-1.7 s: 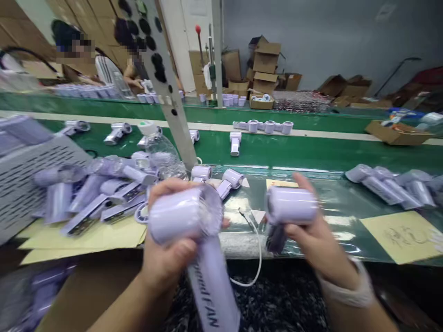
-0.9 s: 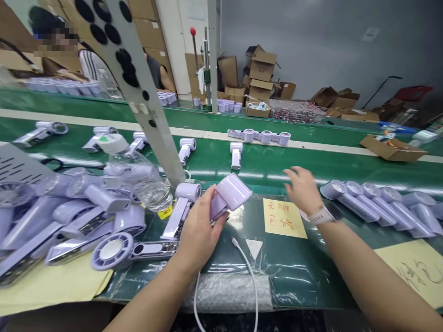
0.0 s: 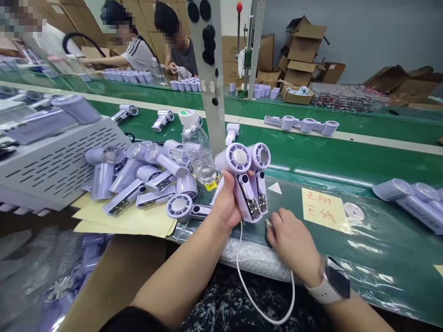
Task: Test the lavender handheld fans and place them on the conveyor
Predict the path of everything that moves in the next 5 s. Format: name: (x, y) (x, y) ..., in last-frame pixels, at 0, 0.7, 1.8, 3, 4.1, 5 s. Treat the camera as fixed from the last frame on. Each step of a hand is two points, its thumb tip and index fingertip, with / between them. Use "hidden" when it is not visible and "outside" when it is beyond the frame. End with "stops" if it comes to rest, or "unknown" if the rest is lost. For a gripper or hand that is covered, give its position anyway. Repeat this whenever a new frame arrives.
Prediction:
lavender handheld fan: (242, 180) (236, 184) (238, 185) (264, 184) stops
lavender handheld fan: (260, 176) (253, 175) (254, 171) (307, 190) stops
white charging cable: (270, 320) (265, 322) (263, 304) (278, 287) stops
left hand: (226, 167)/(250, 176) (218, 173)/(246, 187) (219, 170)/(248, 182) (278, 202)/(271, 190) (279, 197)/(269, 192) (279, 192)/(263, 183)
right hand: (271, 222)/(275, 228) (257, 219)/(256, 238) (283, 209)/(276, 226) (300, 205)/(293, 199) (300, 201)/(294, 198) (312, 191)/(297, 196)

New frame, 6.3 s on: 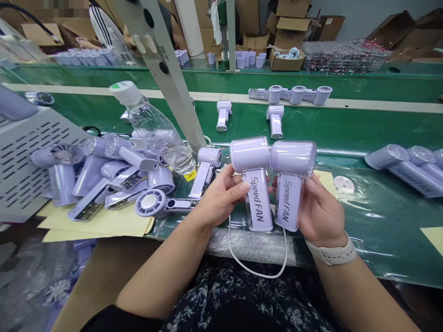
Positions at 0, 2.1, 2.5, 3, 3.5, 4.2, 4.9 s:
lavender handheld fan: (255, 181) hidden (335, 166) hidden hidden hidden hidden
lavender handheld fan: (291, 182) (310, 210) hidden hidden hidden hidden hidden
lavender handheld fan: (276, 120) (276, 120) (276, 120) (252, 119) (231, 117) (213, 166) (196, 169)
lavender handheld fan: (223, 114) (223, 114) (223, 114) (223, 114) (241, 109) (209, 164) (195, 153)
white charging cable: (262, 275) (262, 275) (262, 275) (262, 275) (262, 275) (250, 291) (235, 289)
left hand: (253, 183)/(253, 167) (333, 315)/(283, 181) (253, 178)/(253, 161) (255, 193)/(263, 186) (234, 156)/(246, 156) (169, 160)/(225, 170) (155, 158)/(214, 173)
right hand: (304, 174)/(293, 166) (335, 280)/(307, 159) (337, 177)/(350, 151) unknown

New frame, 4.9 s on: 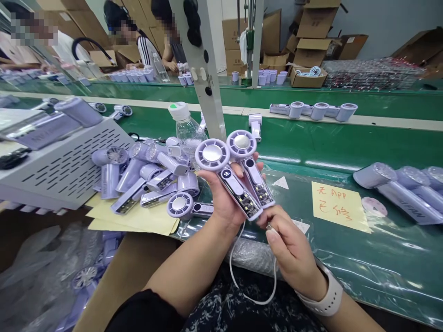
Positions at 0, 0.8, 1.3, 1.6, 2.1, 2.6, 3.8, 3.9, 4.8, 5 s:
lavender handheld fan: (226, 177) (237, 180) (238, 182) (258, 190) (258, 195) (278, 190) (275, 170) (274, 170) (278, 172) (278, 173)
lavender handheld fan: (250, 166) (266, 172) (260, 170) (274, 185) (283, 202) (305, 171) (314, 177) (314, 179) (311, 182) (316, 180)
white charging cable: (256, 302) (266, 302) (274, 298) stops
white wiping cloth: hidden hidden hidden (298, 192) (301, 180) (285, 191) stops
left hand: (202, 165)/(244, 182) (214, 177)/(255, 188) (210, 168)/(254, 193) (236, 170)/(268, 205) (236, 172)/(272, 207) (259, 188)/(257, 168) (283, 198)/(274, 178) (279, 189)/(271, 174) (279, 187)/(270, 175) (280, 189)/(272, 178)
right hand: (265, 224)/(260, 236) (276, 215)/(272, 232) (264, 181)/(259, 182) (296, 168)/(294, 160) (306, 156)/(284, 159) (290, 202)/(284, 187) (300, 197)/(297, 185) (303, 194)/(297, 185) (302, 190)/(296, 186) (306, 190)/(299, 189)

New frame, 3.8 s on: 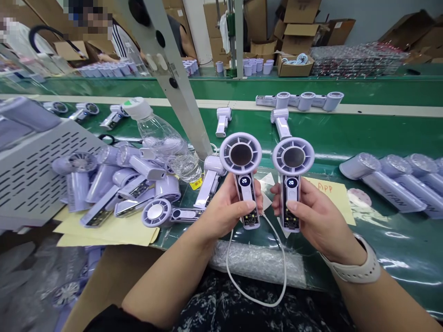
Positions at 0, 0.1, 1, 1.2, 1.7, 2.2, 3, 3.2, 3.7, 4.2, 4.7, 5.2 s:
lavender handheld fan: (244, 177) (243, 177) (245, 177) (247, 179) (259, 190) (256, 190) (269, 192) (267, 193) (263, 215) (255, 257) outside hidden
lavender handheld fan: (292, 180) (293, 181) (290, 183) (295, 182) (302, 192) (301, 192) (306, 188) (305, 191) (343, 227) (415, 295) hidden hidden
left hand: (262, 204)/(254, 180) (258, 193)/(252, 175) (259, 190)/(252, 175) (260, 192)/(254, 180) (251, 184)/(249, 184) (263, 202)/(262, 185) (266, 198)/(260, 181) (268, 202)/(260, 180) unknown
right hand: (283, 199)/(280, 186) (285, 196)/(280, 185) (285, 191)/(280, 186) (288, 191)/(282, 189) (317, 173)/(283, 185) (305, 178)/(290, 196) (306, 175)/(296, 160) (313, 181)/(299, 170) unknown

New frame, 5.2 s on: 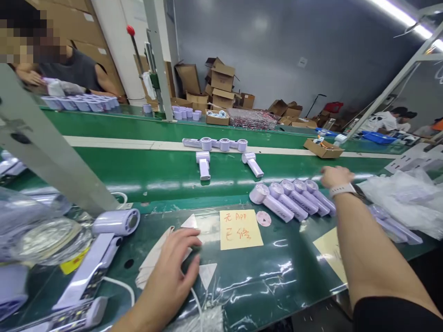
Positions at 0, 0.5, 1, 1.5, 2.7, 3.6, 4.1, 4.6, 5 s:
lavender handheld fan: (252, 164) (228, 182) (187, 214) (144, 220) (130, 237) (111, 246) (109, 264) (146, 239) (166, 226)
lavender handheld fan: (203, 164) (205, 183) (207, 207) (176, 204) (173, 205) (168, 210) (164, 211) (211, 206) (229, 206)
white charging cable: (199, 309) (199, 309) (199, 309) outside outside outside outside outside outside
left hand: (193, 255)/(197, 247) (190, 265)/(197, 256) (143, 218)/(173, 213) (52, 254)/(130, 224) outside/(104, 256) outside/(94, 265) unknown

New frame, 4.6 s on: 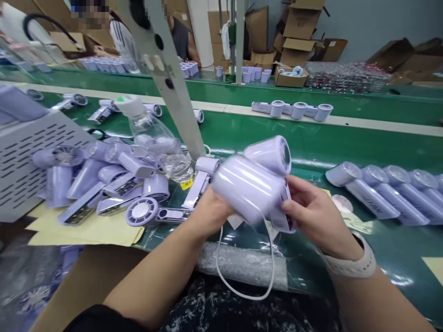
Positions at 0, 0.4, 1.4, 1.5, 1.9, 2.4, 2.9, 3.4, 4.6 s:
lavender handheld fan: (224, 180) (241, 176) (240, 177) (239, 177) (249, 178) (249, 178) (241, 179) (251, 184) (257, 189)
lavender handheld fan: (274, 171) (300, 175) (283, 178) (282, 178) (282, 179) (284, 178) (283, 180) (289, 188) (293, 188)
right hand: (270, 200)/(265, 178) (287, 198)/(279, 184) (273, 198)/(270, 180) (273, 196)/(270, 180) (274, 192)/(271, 184) (277, 191)/(274, 182) (281, 179)/(272, 186) (292, 178)/(276, 182) (294, 176)/(284, 163)

